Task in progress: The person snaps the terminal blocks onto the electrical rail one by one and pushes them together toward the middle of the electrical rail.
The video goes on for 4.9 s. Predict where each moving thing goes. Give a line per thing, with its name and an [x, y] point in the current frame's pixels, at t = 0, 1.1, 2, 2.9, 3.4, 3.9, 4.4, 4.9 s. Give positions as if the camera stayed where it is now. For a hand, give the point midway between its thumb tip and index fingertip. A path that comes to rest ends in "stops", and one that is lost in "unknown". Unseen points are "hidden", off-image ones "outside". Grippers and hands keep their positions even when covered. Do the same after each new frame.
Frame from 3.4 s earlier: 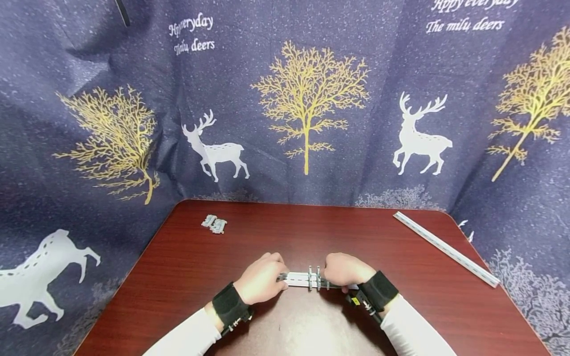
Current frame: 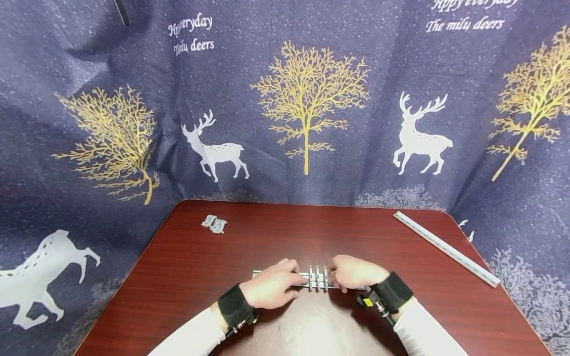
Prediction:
silver slotted DIN rail: [308, 280] [308, 281] [307, 280] [307, 280] [307, 280] [306, 279] [307, 279] [304, 264]
gray terminal block: [310, 278] [310, 278] [308, 277] [307, 277] [307, 277] [308, 277] [308, 277] [305, 262]
gray terminal block: [317, 278] [317, 278] [311, 277] [310, 277] [310, 277] [310, 277] [310, 277] [308, 262]
gray terminal block: [326, 278] [320, 278] [313, 277] [313, 277] [313, 277] [312, 277] [313, 277] [311, 262]
left hand: [303, 291] [302, 292] [301, 293] [288, 293] [259, 279] [257, 279] [257, 280] [256, 265]
right hand: [331, 283] [327, 283] [318, 283] [327, 277] [353, 268] [349, 287] [349, 287] [345, 273]

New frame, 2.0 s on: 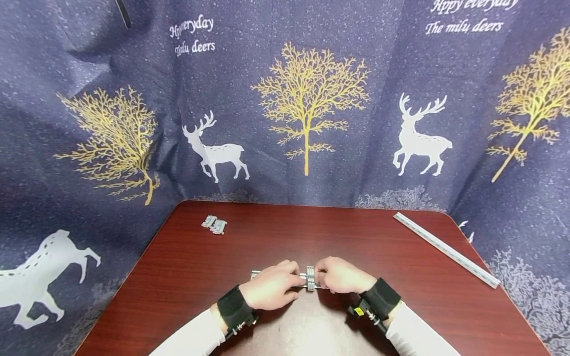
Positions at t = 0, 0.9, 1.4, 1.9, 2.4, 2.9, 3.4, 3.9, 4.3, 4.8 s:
silver slotted DIN rail: [307, 281] [307, 281] [307, 281] [306, 280] [307, 279] [304, 264] [302, 239] [304, 223] [304, 218] [304, 214]
gray terminal block: [308, 278] [307, 278] [307, 278] [308, 278] [308, 277] [305, 262] [305, 236] [305, 220] [305, 215] [305, 211]
gray terminal block: [311, 278] [310, 278] [310, 278] [310, 278] [311, 277] [308, 262] [307, 236] [307, 220] [306, 215] [307, 211]
gray terminal block: [313, 278] [313, 278] [313, 278] [313, 278] [313, 277] [311, 262] [308, 236] [309, 220] [308, 215] [309, 211]
left hand: [301, 294] [288, 293] [259, 279] [257, 280] [257, 280] [256, 265] [260, 239] [263, 222] [263, 218] [265, 213]
right hand: [318, 283] [327, 278] [353, 269] [349, 288] [349, 288] [345, 273] [338, 245] [337, 227] [336, 222] [335, 217]

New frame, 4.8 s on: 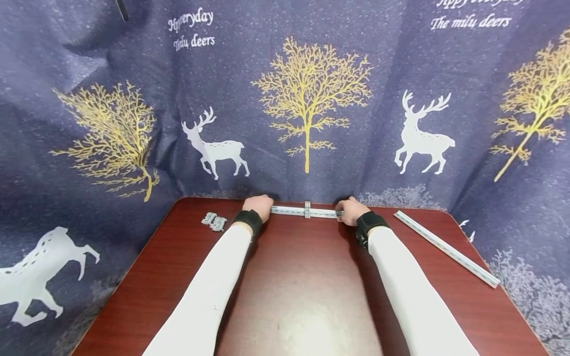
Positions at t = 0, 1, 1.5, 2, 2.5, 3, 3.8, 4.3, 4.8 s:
left hand: [265, 210] [290, 210] [324, 226] [349, 241] [366, 258] [371, 264] [371, 264] [368, 261] [367, 255]
right hand: [335, 215] [353, 216] [387, 222] [427, 236] [460, 250] [472, 265] [473, 274] stops

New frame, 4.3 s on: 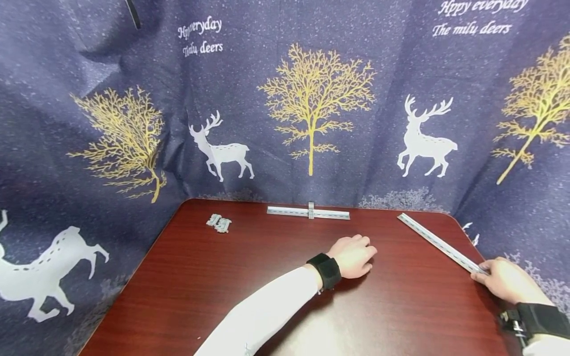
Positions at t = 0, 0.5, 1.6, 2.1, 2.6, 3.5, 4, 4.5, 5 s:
silver slotted DIN rail: [447, 248] [446, 250] [401, 255] [376, 257] [352, 260] [318, 278] [310, 286] [309, 291] [306, 293]
left hand: [371, 262] [370, 257] [359, 245] [336, 251] [316, 256] [281, 279] [272, 290] [270, 294] [266, 297]
right hand: [477, 276] [478, 275] [431, 274] [410, 274] [388, 274] [355, 287] [349, 296] [348, 303] [344, 304]

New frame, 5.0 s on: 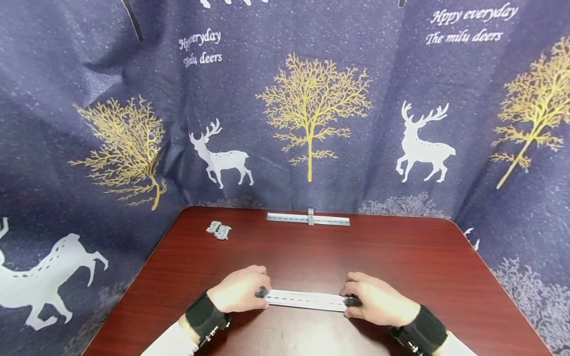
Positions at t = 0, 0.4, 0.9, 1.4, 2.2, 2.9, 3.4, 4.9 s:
left hand: [265, 304] [265, 303] [265, 304] [265, 299] [236, 235] [215, 224] [217, 228] [214, 229]

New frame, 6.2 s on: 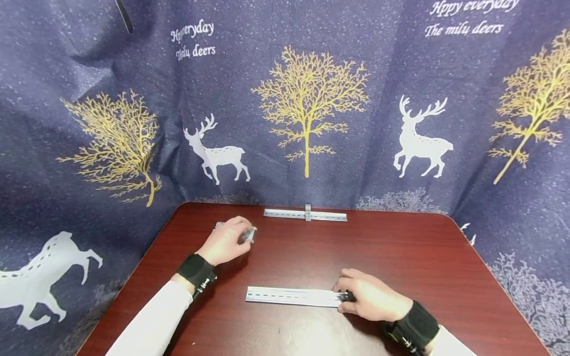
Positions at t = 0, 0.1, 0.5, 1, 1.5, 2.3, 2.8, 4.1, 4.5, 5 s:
gray terminal block: [248, 234] [251, 236] [260, 244] [270, 254] [281, 264] [294, 276] [299, 281] [299, 277] [299, 275] [299, 272]
left hand: [249, 237] [251, 239] [261, 248] [272, 258] [283, 268] [296, 282] [300, 287] [299, 277] [296, 281] [296, 284]
right hand: [336, 305] [336, 305] [336, 305] [336, 305] [334, 304] [311, 275] [308, 280] [306, 280] stops

